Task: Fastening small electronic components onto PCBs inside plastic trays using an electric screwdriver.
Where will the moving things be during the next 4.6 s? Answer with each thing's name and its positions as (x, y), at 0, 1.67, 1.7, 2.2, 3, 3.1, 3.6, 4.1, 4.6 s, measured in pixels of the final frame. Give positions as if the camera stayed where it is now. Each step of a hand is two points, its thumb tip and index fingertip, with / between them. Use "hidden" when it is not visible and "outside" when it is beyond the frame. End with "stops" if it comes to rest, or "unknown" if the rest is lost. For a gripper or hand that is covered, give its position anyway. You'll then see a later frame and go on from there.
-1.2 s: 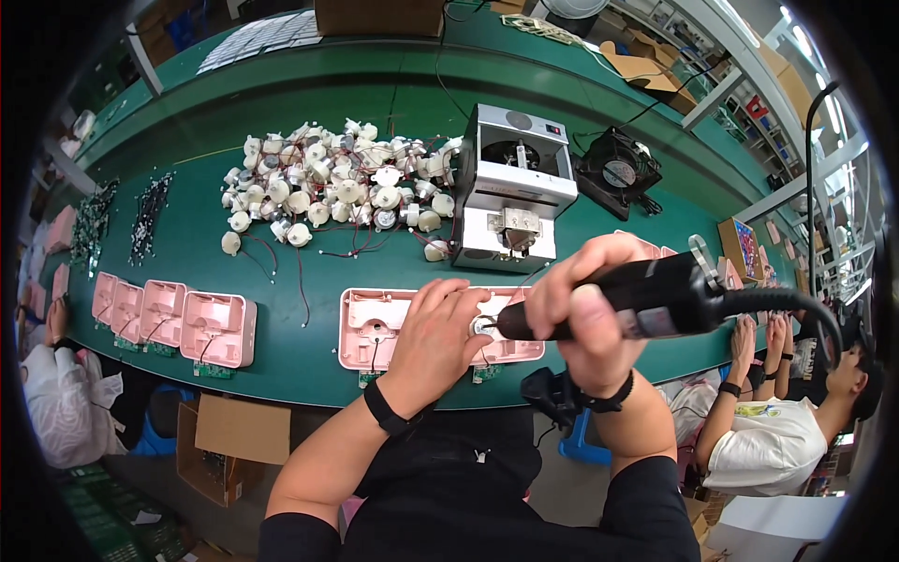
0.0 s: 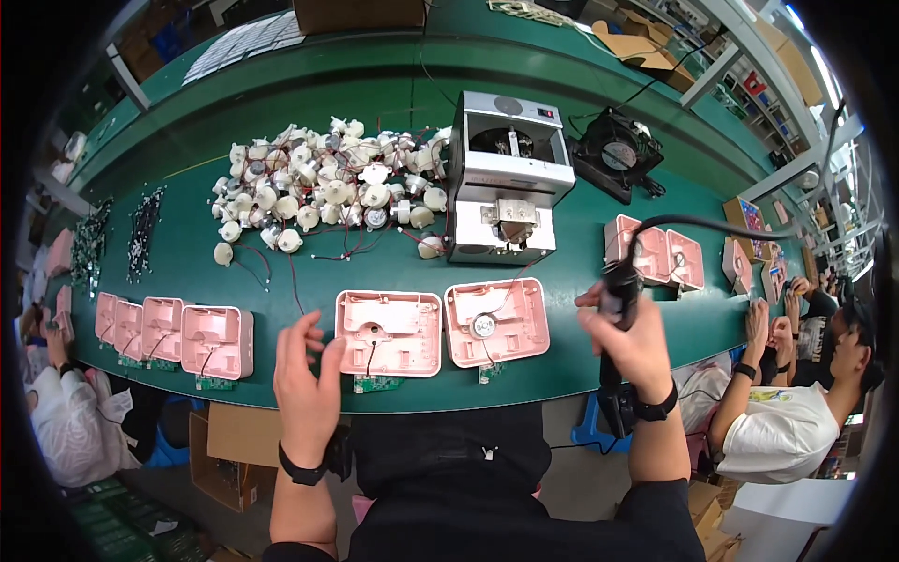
black electric screwdriver: (615, 323) (659, 345) (664, 345) (642, 156) (683, 305) (683, 315) (588, 314) (505, 292) (648, 262)
pink plastic tray with circuit board: (388, 333) (388, 333) (388, 333) (388, 333) (388, 333) (388, 333) (436, 320) stops
small white and silver wired motor: hidden (274, 235) (274, 235) (327, 309) (416, 334) (417, 333) (420, 323) stops
left hand: (345, 346)/(324, 319) (280, 240)/(281, 228) (276, 241)/(280, 227) (332, 326)/(334, 283) (413, 352)/(416, 328) (416, 351)/(418, 327) (413, 340)/(417, 310) (415, 341)/(420, 311) (416, 341)/(416, 299)
right hand: (590, 312)/(598, 292) (621, 350)/(626, 318) (628, 344)/(633, 314) (610, 115)/(604, 116) (679, 284)/(662, 254) (675, 306)/(659, 265) (523, 326)/(539, 271) (432, 301)/(456, 264) (616, 233)/(618, 203)

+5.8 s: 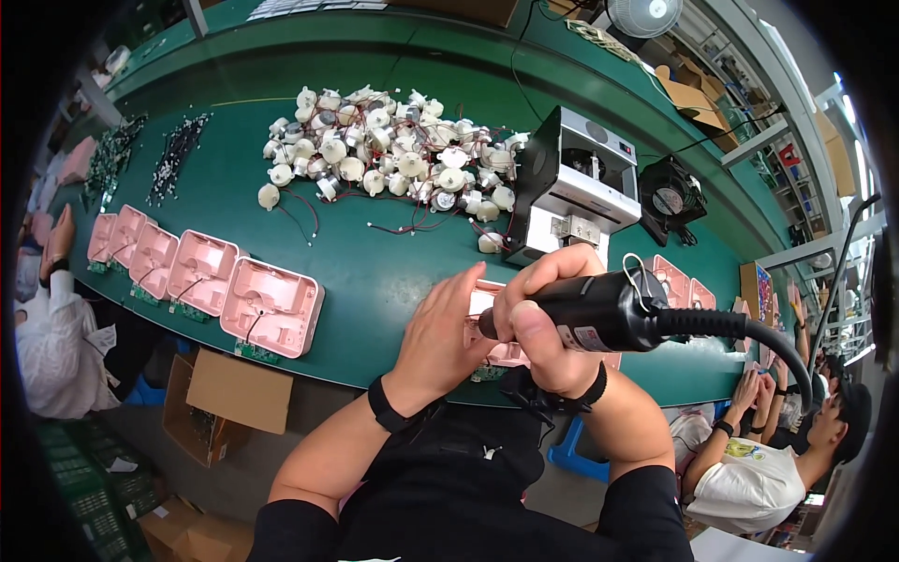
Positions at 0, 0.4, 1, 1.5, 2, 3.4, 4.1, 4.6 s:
black electric screwdriver: (576, 313) (581, 299) (632, 396) (668, 421) (695, 389) (514, 398) (685, 357) (682, 324)
pink plastic tray with circuit board: (604, 337) (604, 337) (573, 336) (648, 365) (687, 356) (713, 346) stops
pink plastic tray with circuit board: (499, 323) (505, 323) (517, 325) (628, 357) (669, 341) (686, 343) stops
pink plastic tray with circuit board: (271, 306) (271, 306) (271, 306) (271, 306) (271, 306) (271, 306) (481, 334) (547, 330)
pink plastic tray with circuit board: (202, 271) (202, 271) (202, 271) (202, 271) (202, 271) (202, 269) (353, 289) (421, 302)
small white and silver wired motor: hidden hidden (561, 336) (641, 366) (680, 357) (707, 345) stops
small white and silver wired motor: hidden (481, 326) (518, 326) (637, 359) (674, 340) (678, 341) hidden hidden
left hand: (490, 333)/(482, 265) (495, 335)/(484, 265) (452, 357)/(450, 311) (566, 390)/(575, 343) (638, 375)/(634, 321) (217, 290)/(208, 281) (395, 320)/(381, 322) (473, 331)/(458, 333)
right hand: (507, 314)/(536, 280) (537, 289)/(556, 258) (616, 378)/(625, 367) (662, 397)/(667, 395) (693, 366)/(692, 372) (483, 408)/(486, 386) (669, 337)/(677, 322) (669, 301)/(680, 293)

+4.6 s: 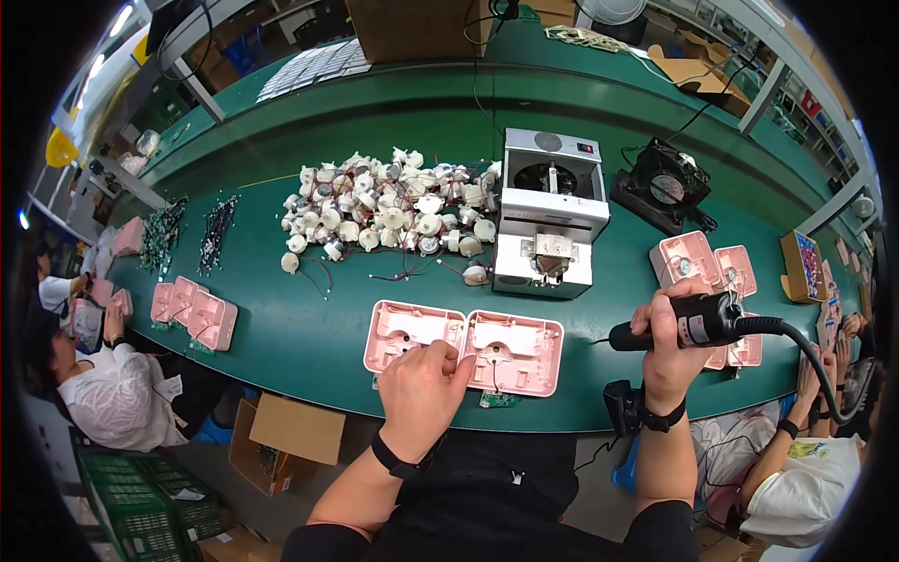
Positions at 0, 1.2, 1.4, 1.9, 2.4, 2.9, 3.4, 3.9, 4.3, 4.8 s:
black electric screwdriver: (678, 325) (690, 309) (690, 309) (686, 307) (686, 308) (687, 311) (688, 309) (688, 312) (689, 316) (705, 279)
small white and silver wired motor: (289, 263) (290, 265) (291, 274) (302, 308) (331, 323) (373, 346) (418, 373) (494, 369) (503, 361) (510, 354)
left hand: (466, 361)/(451, 363) (296, 263)/(274, 250) (301, 277)/(283, 261) (300, 305)/(306, 289) (327, 317)/(342, 302) (370, 348)/(374, 331) (419, 388)/(430, 365) (496, 391)/(488, 365) (500, 375)/(501, 350) (507, 367)/(514, 340)
right hand: (657, 301)/(671, 289) (692, 279)/(695, 269) (689, 280)/(691, 271) (680, 277)/(681, 268) (677, 280)/(679, 274) (680, 281)/(679, 282) (677, 279)/(676, 287) (671, 284)/(668, 295) (672, 289)/(674, 291) (677, 241)/(678, 235)

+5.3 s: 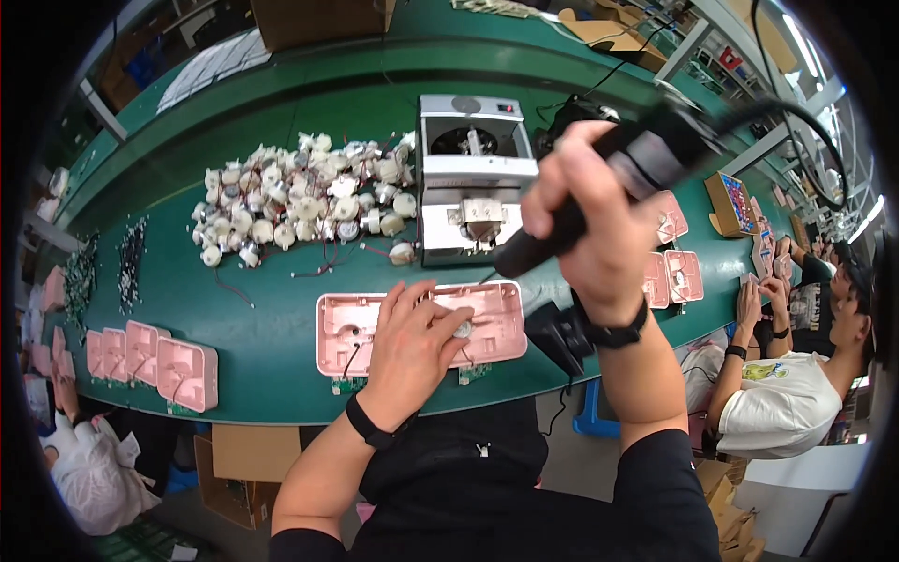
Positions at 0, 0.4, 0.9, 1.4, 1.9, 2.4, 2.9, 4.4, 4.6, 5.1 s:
black electric screwdriver: (607, 190) (586, 299) (561, 282) (616, 210) (542, 284) (585, 260) (597, 179) (666, 362) (660, 367) (659, 368)
pink plastic tray with circuit board: (475, 325) (476, 324) (476, 322) (487, 316) (476, 318) (485, 317) (511, 319) stops
pink plastic tray with circuit board: (361, 334) (361, 334) (361, 334) (361, 334) (361, 334) (361, 334) (383, 329) (413, 331) stops
small white and silver wired motor: (461, 329) (462, 328) (464, 327) (475, 319) (473, 321) (469, 323) (497, 326) stops
small white and silver wired motor: (211, 256) (211, 256) (211, 256) (211, 256) (211, 256) (211, 256) (211, 256) (318, 303) (320, 330) (310, 334)
right hand: (560, 156)/(563, 150) (519, 294)/(540, 265) (504, 283)/(523, 258) (554, 186)/(565, 173) (475, 287)/(496, 259) (523, 248)/(534, 223) (563, 147)/(564, 149) (676, 373)/(659, 315) (674, 381)/(657, 319) (671, 384)/(655, 323)

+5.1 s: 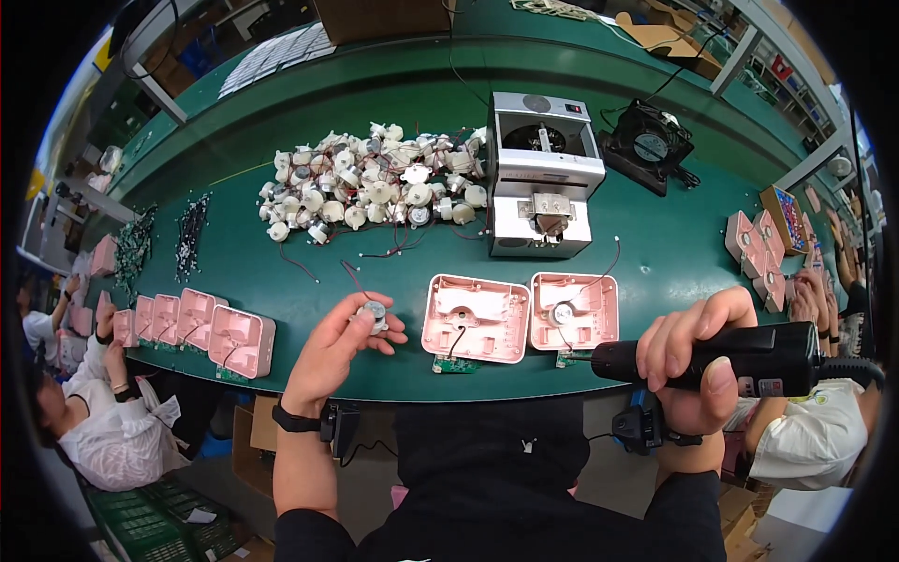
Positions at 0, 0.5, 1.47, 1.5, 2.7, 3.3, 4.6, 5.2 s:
black electric screwdriver: (709, 360) (709, 365) (691, 381) (691, 381) (554, 279) (555, 262) (557, 281) (460, 261)
small white and silver wired motor: (372, 315) (457, 335) (463, 324) (463, 324) (458, 314) stops
left hand: (379, 326)/(386, 310) (459, 357)/(461, 335) (462, 339)/(460, 316) (462, 339)/(460, 315) (466, 330)/(463, 302) (464, 333)/(459, 299) (471, 368)/(462, 339) (473, 369)/(465, 344)
right hand: (721, 373)/(708, 318) (717, 380)/(706, 324) (678, 421)/(683, 338) (678, 420)/(684, 337) (482, 284)/(506, 250) (501, 265)/(519, 238) (525, 286)/(530, 229) (391, 287)/(406, 258)

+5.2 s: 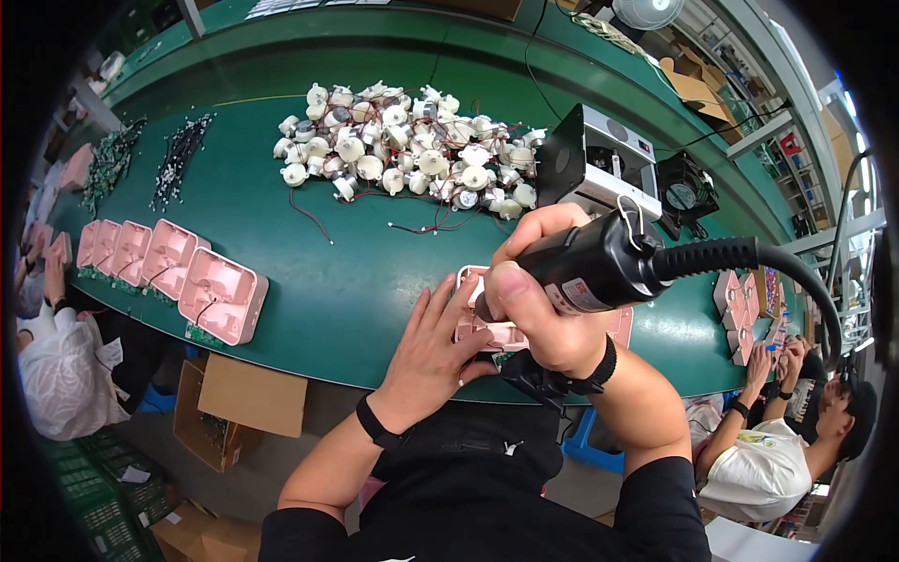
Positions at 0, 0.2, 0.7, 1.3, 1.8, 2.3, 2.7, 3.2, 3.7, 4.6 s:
black electric screwdriver: (573, 270) (565, 275) (748, 309) (641, 399) (709, 352) (721, 353) (639, 400) (695, 361) (700, 314) (697, 303)
pink plastic tray with circuit board: (601, 318) (601, 318) (601, 318) (618, 337) (706, 314) (713, 284) stops
pink plastic tray with circuit board: (499, 309) (496, 309) (505, 308) (537, 321) (659, 300) (670, 273) stops
pink plastic tray with circuit board: (222, 295) (222, 295) (222, 295) (222, 295) (222, 295) (222, 295) (316, 336) (363, 335) (546, 319) (566, 321)
pink plastic tray with circuit board: (171, 257) (171, 257) (171, 257) (171, 257) (171, 257) (171, 257) (235, 280) (273, 281) (434, 308) (453, 317)
small white and silver wired motor: hidden hidden hidden (622, 340) (702, 312) (707, 287) (707, 287) (707, 287) hidden hidden
small white and silver wired motor: (490, 309) (490, 310) (491, 310) (526, 322) (654, 299) (670, 275) (670, 275) (670, 275) (670, 275) hidden
left hand: (486, 369)/(484, 342) (482, 359)/(484, 338) (466, 350)/(477, 323) (489, 361)/(485, 310) (622, 335)/(634, 289) (634, 347)/(648, 297) (296, 334)/(282, 306) (316, 322)/(310, 307) (511, 320)/(502, 296) (345, 170)/(343, 137)
right hand: (483, 277)/(507, 249) (475, 281)/(497, 261) (723, 277)/(726, 256) (626, 383)/(636, 372) (703, 334)/(698, 336) (728, 329)/(736, 317) (624, 395)/(626, 355) (681, 343)/(690, 325) (694, 290)/(697, 285) (693, 278)/(694, 280)

